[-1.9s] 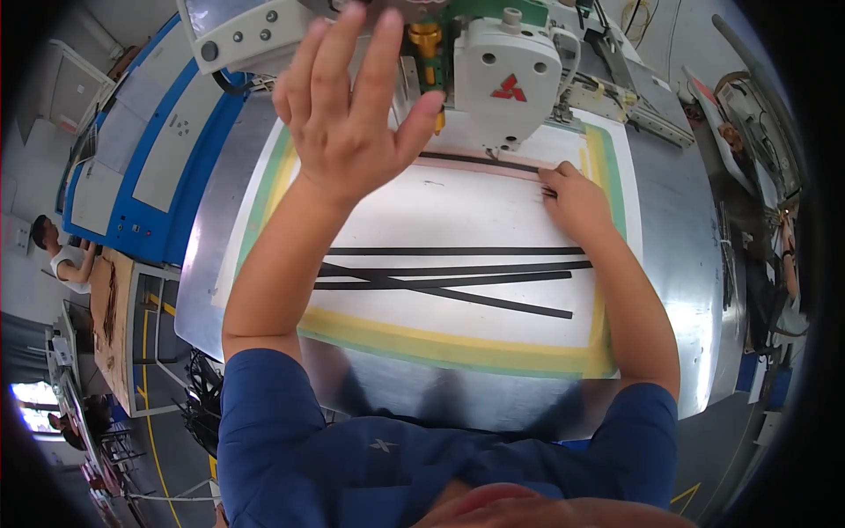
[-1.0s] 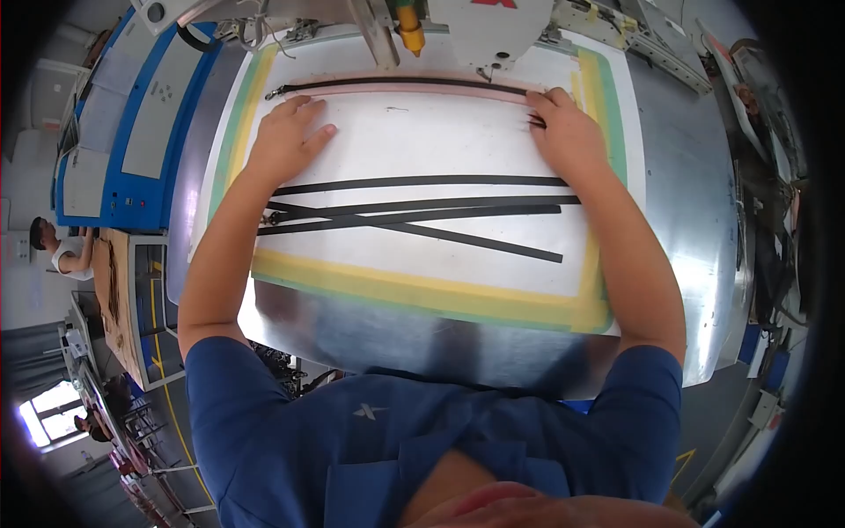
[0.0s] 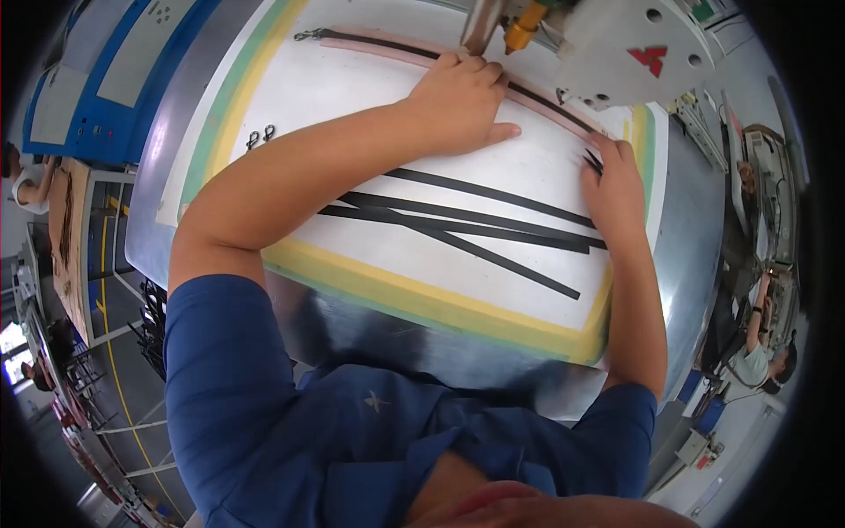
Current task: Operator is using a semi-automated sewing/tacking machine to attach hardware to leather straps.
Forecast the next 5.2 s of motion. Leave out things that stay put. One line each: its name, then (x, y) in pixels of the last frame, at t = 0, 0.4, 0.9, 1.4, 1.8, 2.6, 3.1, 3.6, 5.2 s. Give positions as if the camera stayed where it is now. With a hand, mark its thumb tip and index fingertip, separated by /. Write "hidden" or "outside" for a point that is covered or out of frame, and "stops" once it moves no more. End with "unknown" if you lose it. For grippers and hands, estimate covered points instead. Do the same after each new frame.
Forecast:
green-handled thread snips: (594, 162) (492, 140) (412, 59) hidden hidden (550, 188) (550, 188) (525, 172) hidden
left hand: (510, 132)/(502, 82) (434, 90)/(417, 42) (376, 49)/(378, 34) outside/(373, 27) outside/(372, 24) (324, 151)/(362, 98) (362, 290)/(377, 253) (481, 316)/(503, 283) (487, 308)/(511, 282)
right hand: (592, 168)/(594, 137) (492, 158)/(492, 133) (404, 74)/(425, 59) (379, 52)/(398, 49) (369, 48)/(383, 45) (595, 226)/(606, 214) (617, 342)/(622, 338) (536, 180)/(536, 175) outside

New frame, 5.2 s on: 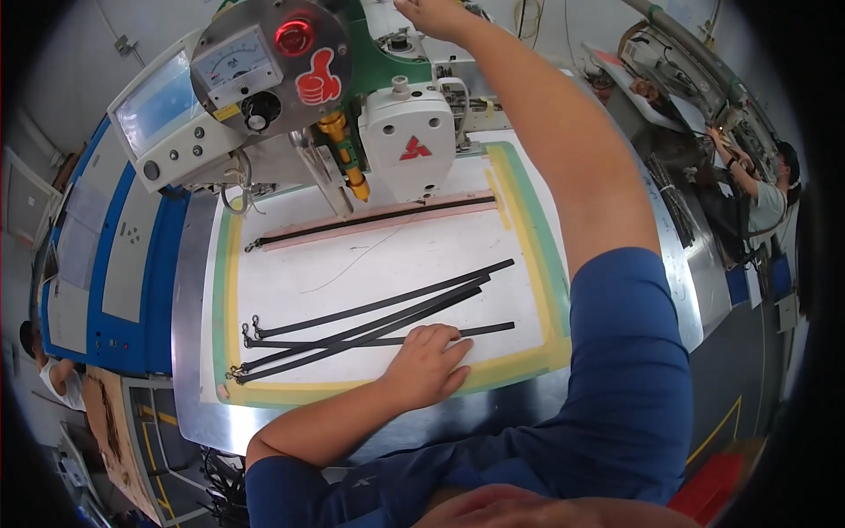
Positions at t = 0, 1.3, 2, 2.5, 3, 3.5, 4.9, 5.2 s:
green-handled thread snips: hidden (364, 9) (397, 29) (379, 29) (385, 11) hidden (427, 28) (475, 13)
right hand: (380, 14)/(405, 14) (363, 27)/(373, 30) (403, 39)/(398, 26) (391, 36)/(378, 31) (387, 22)/(376, 15) (309, 1)/outside (417, 38)/(421, 36) (406, 31)/(409, 19)

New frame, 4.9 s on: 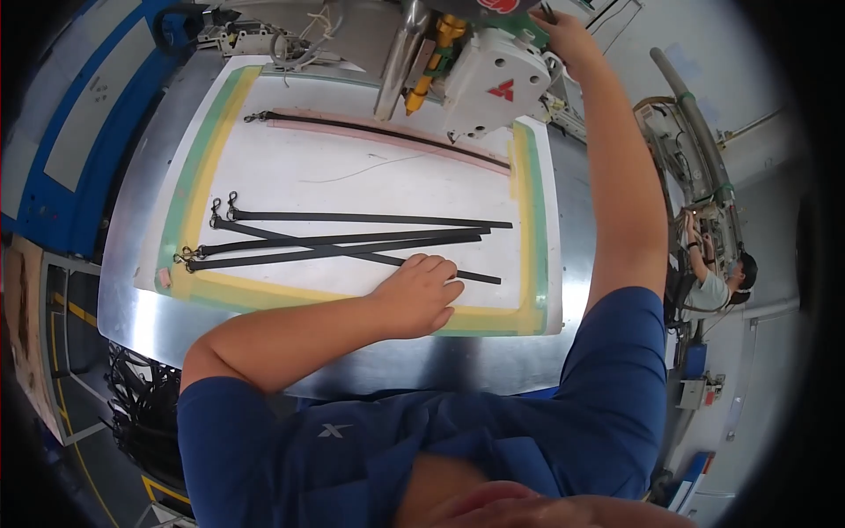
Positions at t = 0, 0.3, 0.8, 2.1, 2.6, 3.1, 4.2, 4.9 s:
green-handled thread snips: (547, 15) (592, 31) (656, 64) (568, 252) (532, 255) (536, 301) stops
round metal bobbin: hidden hidden (633, 60) (575, 226) hidden hidden (513, 276) (513, 276)
left hand: (446, 312)/(456, 290) (451, 311)/(455, 293) (447, 316)/(457, 294) (446, 332)/(454, 295) unknown
right hand: (535, 16)/(534, 16) (522, 4)/outside (629, 55)/(631, 64) (585, 226)/(562, 228) (512, 260)/(525, 247) (434, 421)/(436, 414) (387, 329)/(385, 324) (408, 374)/(405, 371)

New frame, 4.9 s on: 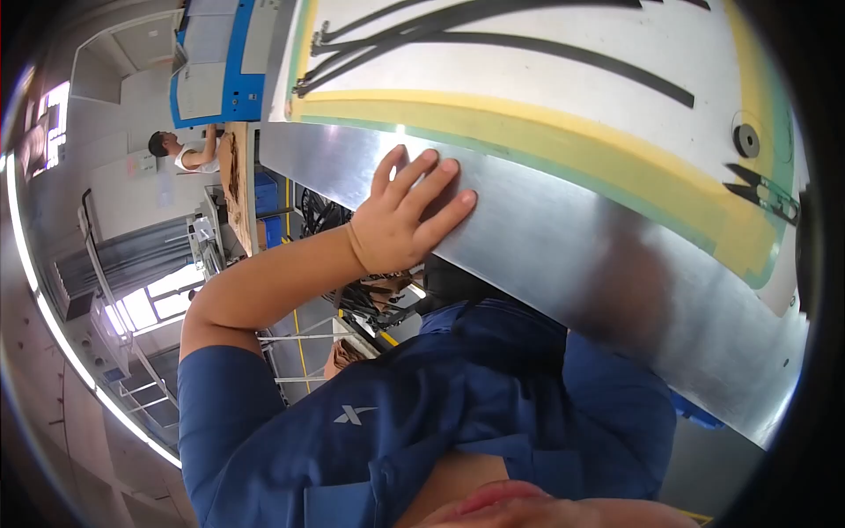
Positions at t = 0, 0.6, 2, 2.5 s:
left hand: (439, 219)/(468, 197) (439, 215)/(461, 202) (482, 194)/(490, 199) (487, 169)/(492, 175)
right hand: (596, 263)/(595, 257) (615, 307)/(614, 301) (717, 215)/(710, 209) (681, 170)/(675, 167)

